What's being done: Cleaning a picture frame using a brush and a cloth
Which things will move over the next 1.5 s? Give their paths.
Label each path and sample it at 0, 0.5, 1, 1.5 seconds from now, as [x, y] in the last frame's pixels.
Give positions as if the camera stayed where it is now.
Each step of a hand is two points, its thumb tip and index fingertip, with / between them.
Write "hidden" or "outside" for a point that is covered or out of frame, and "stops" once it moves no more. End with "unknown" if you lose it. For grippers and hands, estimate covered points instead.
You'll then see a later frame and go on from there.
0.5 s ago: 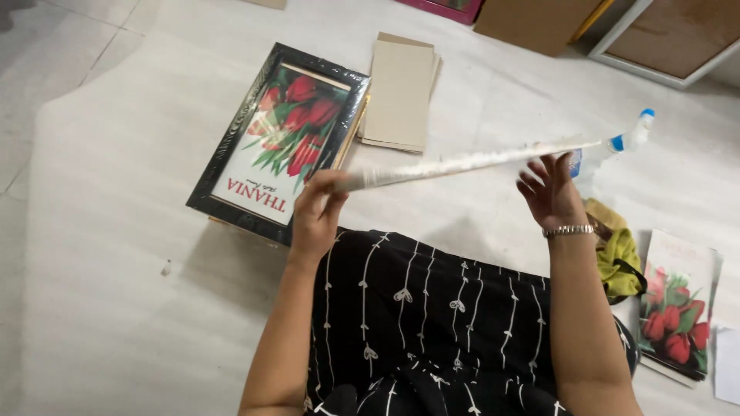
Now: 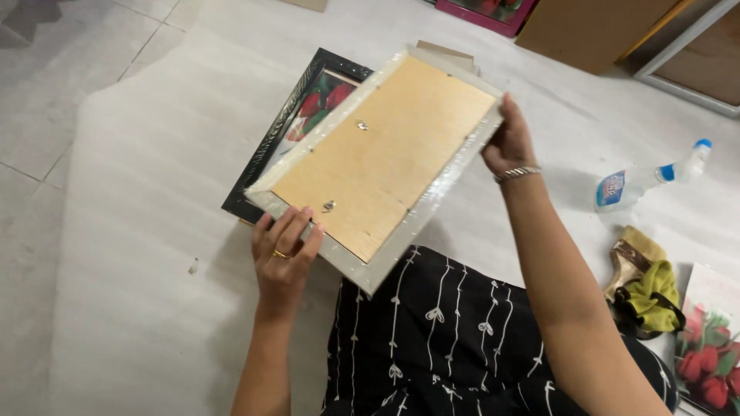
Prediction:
white picture frame with wooden backing: [376, 165] [321, 151] [323, 143] [319, 132]
left hand: [313, 236]/[326, 230] [278, 230]/[283, 219] [280, 230]/[291, 215] [383, 192]/[391, 182]
right hand: [510, 97]/[484, 97] [412, 78]/[406, 82] [422, 99]/[430, 94] [525, 239]/[523, 235]

